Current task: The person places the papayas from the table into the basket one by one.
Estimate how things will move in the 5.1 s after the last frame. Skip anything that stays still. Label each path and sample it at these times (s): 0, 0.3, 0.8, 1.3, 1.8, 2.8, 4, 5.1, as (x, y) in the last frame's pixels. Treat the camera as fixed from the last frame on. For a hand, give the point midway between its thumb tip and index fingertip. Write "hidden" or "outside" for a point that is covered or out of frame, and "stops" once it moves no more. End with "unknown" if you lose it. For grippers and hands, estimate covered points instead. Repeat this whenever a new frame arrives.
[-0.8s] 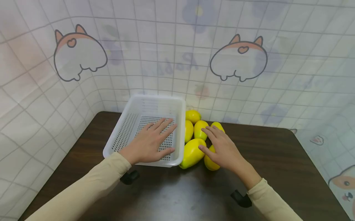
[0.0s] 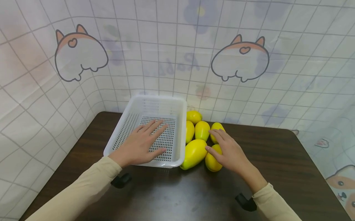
right hand: (206, 139) (208, 139) (211, 140) (214, 140) unknown

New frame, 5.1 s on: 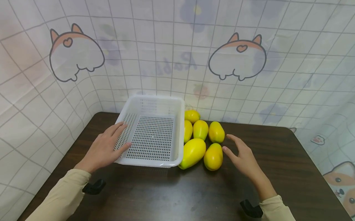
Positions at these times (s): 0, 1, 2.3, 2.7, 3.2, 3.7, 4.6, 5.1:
left hand: (130, 133) (124, 133) (116, 133) stops

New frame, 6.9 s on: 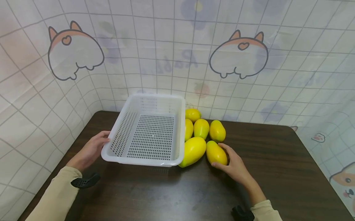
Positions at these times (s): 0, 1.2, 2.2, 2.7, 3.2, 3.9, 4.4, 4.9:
yellow papaya: (217, 154) (221, 151) (221, 147) (218, 146) (213, 143) (209, 142) (206, 142) (202, 141)
right hand: (213, 152) (219, 149) (218, 145) (216, 144) (213, 142) (209, 140) (205, 140) (202, 140)

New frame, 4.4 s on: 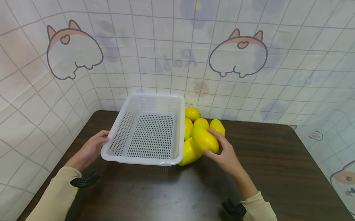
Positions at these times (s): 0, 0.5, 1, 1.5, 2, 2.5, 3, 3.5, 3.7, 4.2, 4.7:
yellow papaya: (205, 141) (202, 140) (199, 141) (196, 141) (193, 140) (190, 139) (188, 138) (188, 141) (187, 141) (187, 141) (184, 145)
right hand: (204, 139) (202, 139) (200, 140) (196, 139) (193, 138) (191, 137) (189, 136) (188, 137) stops

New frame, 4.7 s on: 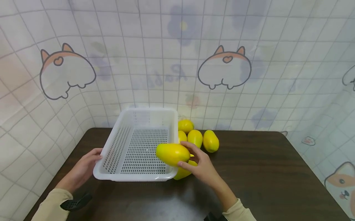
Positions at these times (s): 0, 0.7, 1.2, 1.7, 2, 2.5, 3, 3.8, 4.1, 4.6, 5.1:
yellow papaya: (173, 155) (172, 156) (144, 130) stops
large yellow papaya: (184, 170) (184, 170) (184, 170) (184, 170) (184, 170) (184, 170) (184, 170) (184, 170) (184, 170) (187, 163) (185, 168)
right hand: (179, 150) (178, 151) (183, 151) (189, 151) (192, 151) (194, 152) (194, 154) (193, 154) (191, 154) stops

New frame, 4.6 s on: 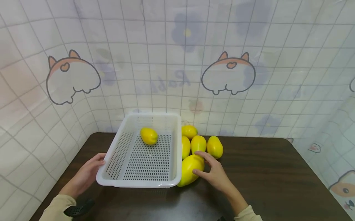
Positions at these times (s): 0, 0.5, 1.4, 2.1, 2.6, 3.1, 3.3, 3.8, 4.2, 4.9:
large yellow papaya: (191, 170) (190, 175) (194, 180) (197, 182) (201, 178) (203, 173) (204, 171) (205, 166) (203, 166) (200, 165)
right hand: (193, 159) (192, 160) (195, 169) (200, 175) (203, 172) (205, 168) (206, 166) (208, 162) (208, 161) (205, 160)

